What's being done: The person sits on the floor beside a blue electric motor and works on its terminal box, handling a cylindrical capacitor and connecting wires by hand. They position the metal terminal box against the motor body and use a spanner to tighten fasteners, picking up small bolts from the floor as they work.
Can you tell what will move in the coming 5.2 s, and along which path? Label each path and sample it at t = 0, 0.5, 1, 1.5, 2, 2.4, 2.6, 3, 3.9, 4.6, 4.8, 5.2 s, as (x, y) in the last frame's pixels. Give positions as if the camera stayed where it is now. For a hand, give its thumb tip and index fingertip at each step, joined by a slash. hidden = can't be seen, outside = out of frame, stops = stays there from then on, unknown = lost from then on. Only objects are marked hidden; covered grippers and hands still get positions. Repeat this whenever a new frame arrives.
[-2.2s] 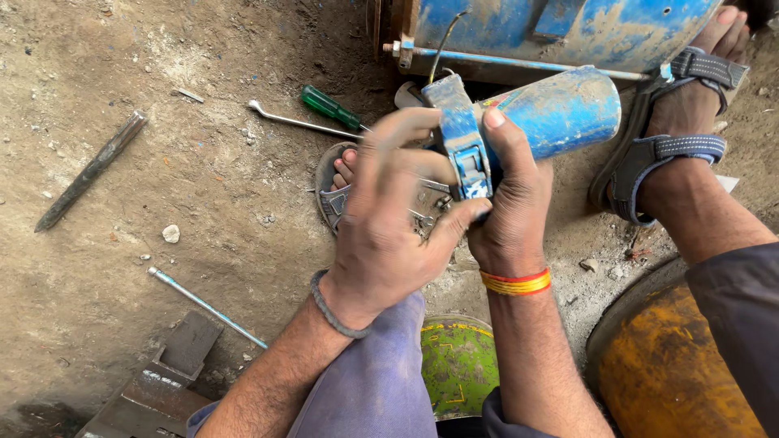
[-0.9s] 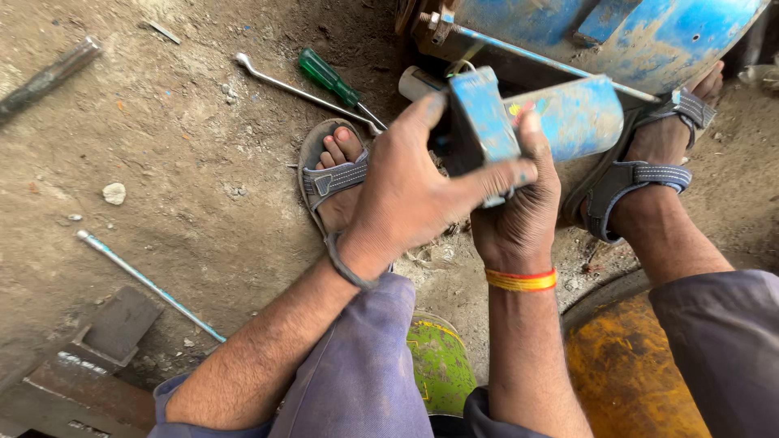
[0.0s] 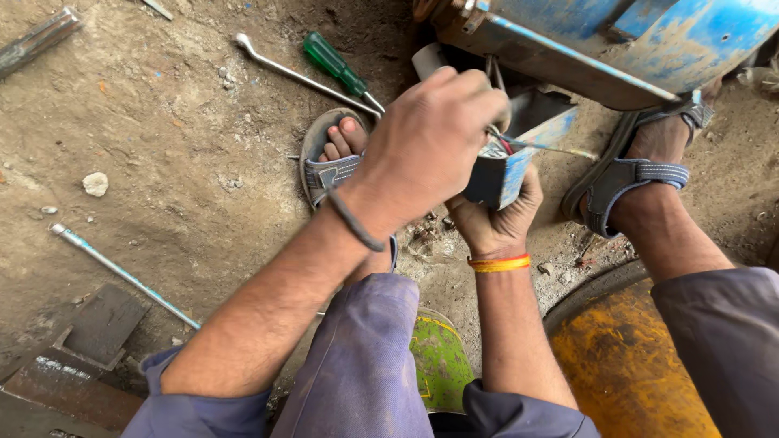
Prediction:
blue metal terminal box: (511, 152) (486, 143) (489, 144) (510, 155) (504, 149) (503, 144) (496, 147) (494, 156) (492, 152) (512, 153) (510, 155) (510, 143)
white cylindrical capacitor: (430, 61) (430, 61) (430, 61) (430, 61) (430, 61) (441, 63) (430, 51) (464, 101) (490, 107) (520, 113) (516, 113) (528, 111)
yellow wire: (542, 146) (394, 76) (393, 66) (545, 139) (535, 38) (518, 46) (467, 71) (486, 72) (529, 75) (531, 184) (524, 182) (482, 134)
left hand: (480, 124)/(493, 117) (391, 57)/(400, 55) (404, 87)/(403, 91) (482, 154)/(484, 148) (425, 133)/(455, 80) (464, 55)/(415, 46) (447, 35)/(413, 14) (470, 110)/(455, 86) (456, 129)/(477, 121) (490, 144)/(469, 137) (486, 148)/(462, 142) (472, 171)/(475, 119)
right hand: (525, 159)/(495, 134) (535, 147)/(479, 105) (537, 146)/(474, 104) (532, 148)/(483, 122) (560, 149)/(496, 112) (541, 151)/(492, 118) (525, 152)/(485, 123) (524, 144)/(482, 124) (521, 124)/(472, 119) (530, 138)/(493, 129) (527, 140)/(491, 131) (545, 135)/(506, 114)

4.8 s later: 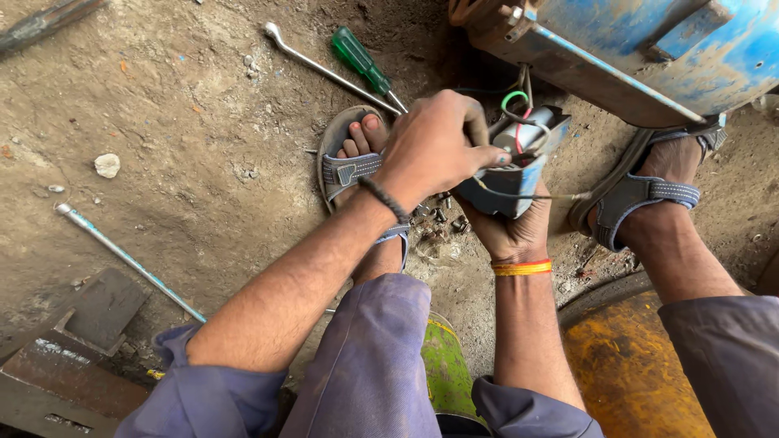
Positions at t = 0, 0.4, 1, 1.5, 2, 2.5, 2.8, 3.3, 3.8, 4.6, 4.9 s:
blue metal terminal box: (517, 168) (518, 156) (515, 158) (528, 152) (521, 151) (523, 151) (540, 151) (534, 155) (530, 137) (581, 144) (559, 159)
white cylindrical capacitor: (529, 129) (541, 127) (546, 126) (562, 130) (555, 127) (561, 132) (553, 116) (562, 118) (575, 120) (599, 125) (583, 131)
yellow wire: (529, 196) (492, 147) (429, 65) (447, 39) (423, 41) (404, 91) (436, 58) (432, 103) (426, 94) (411, 70) (411, 70)
long steel ring spanner: (336, 77) (336, 77) (336, 77) (336, 77) (336, 77) (336, 77) (336, 77) (314, 53) (343, 70) stops
left hand: (496, 160)/(473, 153) (485, 183)/(491, 132) (451, 79)/(453, 91) (468, 57)/(449, 51) (443, 78)/(446, 87) (408, 105)/(408, 114) (438, 124)/(469, 79) (421, 74)/(413, 68) (383, 114)/(378, 116) (563, 117)/(610, 72) (535, 148)/(541, 123)
right hand: (535, 154)/(500, 143) (554, 151)/(515, 128) (547, 157)/(499, 126) (528, 166)/(514, 139) (534, 168)/(512, 134) (546, 169)/(513, 124) (574, 162)/(525, 121) (575, 166)/(517, 122) (559, 150)/(532, 114) (556, 149)/(532, 121) (562, 164)/(541, 131)

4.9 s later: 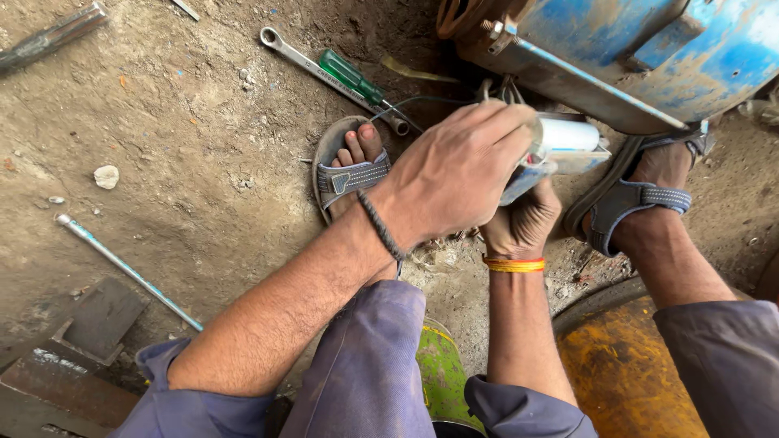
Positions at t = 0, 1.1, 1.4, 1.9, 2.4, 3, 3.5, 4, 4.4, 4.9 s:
blue metal terminal box: (548, 164) (544, 145) (530, 131) (533, 129) (558, 130) (532, 150) (522, 159) (533, 155) (524, 155) (538, 150)
white cylindrical capacitor: (566, 136) hidden hidden hidden hidden (561, 126) (549, 132) (553, 125) (541, 132) (541, 137)
left hand: (522, 154)/(528, 129) (534, 198)/(527, 80) (484, 152)/(460, 80) (449, 112)/(462, 86) (525, 125)/(532, 84) (487, 139)/(499, 112) (465, 151)/(491, 137) (490, 136)/(499, 102) (504, 137)/(482, 133) (510, 147)/(478, 121)
right hand: (551, 169)/(530, 137) (574, 100)/(536, 97) (575, 91)/(541, 87) (576, 104)/(536, 86) (573, 94)/(550, 86) (559, 132)/(533, 121) (563, 148)/(526, 123) (533, 128)/(525, 119) (518, 146)/(505, 127) (514, 160)/(507, 144)

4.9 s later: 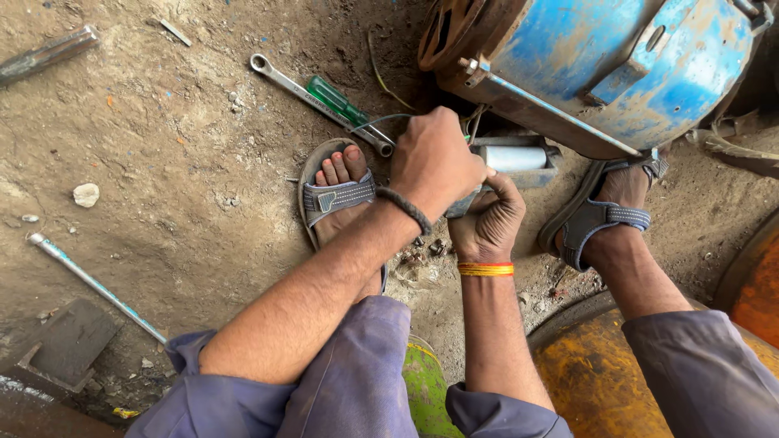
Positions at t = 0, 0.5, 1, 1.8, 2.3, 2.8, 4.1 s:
blue metal terminal box: (511, 170) (507, 175) (494, 177) (490, 143) (501, 145) (496, 156) (463, 187)
white cylindrical capacitor: (514, 158) (520, 164) (516, 156) hidden hidden hidden (491, 181)
left hand: (485, 168)/(455, 143) (464, 158)/(458, 161) (460, 141)/(451, 136) (415, 144)/(427, 99) (470, 132)/(477, 104) (477, 171)/(477, 134) (464, 214)/(432, 144)
right hand: (489, 180)/(482, 165) (501, 169)/(496, 152) (505, 154)/(495, 140) (549, 128)/(507, 106) (553, 129)/(510, 113) (547, 135)/(503, 118) (491, 185)/(490, 184)

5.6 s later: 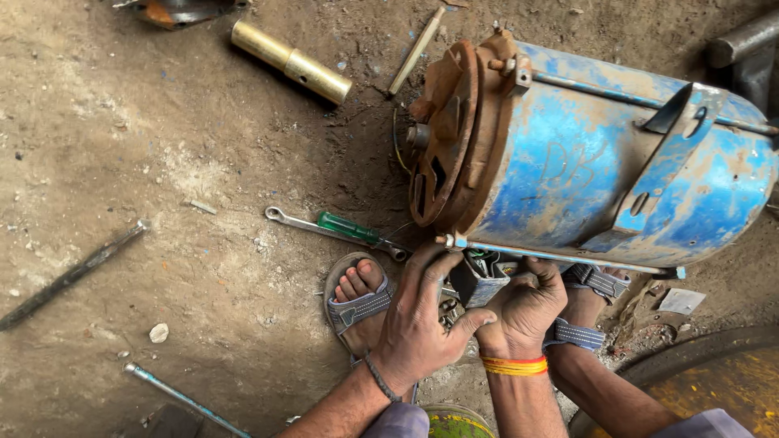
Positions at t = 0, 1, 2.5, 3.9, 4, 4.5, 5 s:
blue metal terminal box: (487, 277) (499, 257) (513, 241) (506, 241) (509, 238) (504, 239) (513, 247)
left hand: (491, 317)/(452, 248) (497, 275)/(470, 224) (370, 262)/(373, 254) (470, 275)/(471, 268) (470, 281)/(472, 274) (475, 282)/(479, 267) (425, 251)/(427, 241)
right hand: (533, 258)/(533, 255) (547, 255)/(524, 239) (553, 238)/(541, 212) (546, 235)/(530, 216) (546, 235)/(531, 216) (543, 240)/(533, 220) (550, 241)/(539, 223)

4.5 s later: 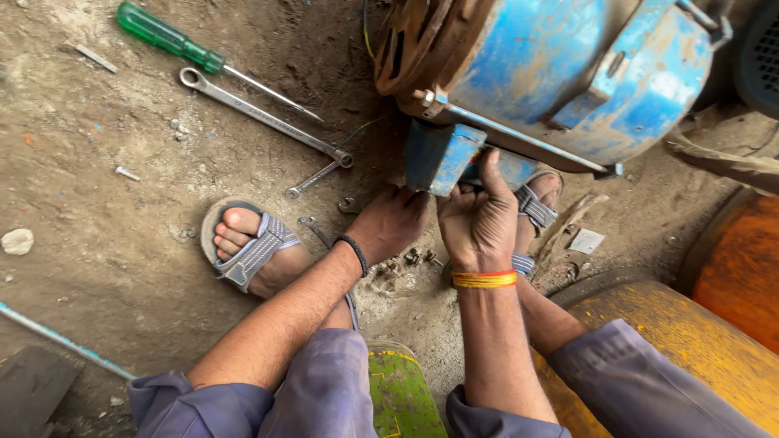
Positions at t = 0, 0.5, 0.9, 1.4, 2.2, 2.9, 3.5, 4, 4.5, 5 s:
blue metal terminal box: (456, 159) (465, 165) (468, 168) (470, 166) (458, 167) (461, 159) (462, 163) (465, 168) (466, 177) (450, 193)
white cylindrical capacitor: hidden hidden hidden hidden hidden hidden hidden hidden (490, 159) (478, 178)
yellow wire: (366, 36) (366, 36) hidden hidden (342, 147) (326, 141) (312, 136) (334, 134) stops
left hand: (418, 216)/(423, 201) (374, 172)/(376, 163) (373, 170)/(378, 163) (378, 174)/(380, 168) (284, 183)/(306, 179) (394, 142)/(391, 135) (410, 145)/(398, 144) (410, 167)/(429, 126) (415, 188)/(443, 139) (391, 204)/(423, 165)
right hand: (494, 157)/(485, 142) (502, 156)/(491, 142) (506, 158)/(497, 145) (508, 154)/(498, 144) (501, 156)/(482, 138) (503, 151)/(489, 134) (500, 160)/(484, 138) (497, 167)/(481, 143) (497, 175)/(482, 154) (474, 206)/(470, 192)

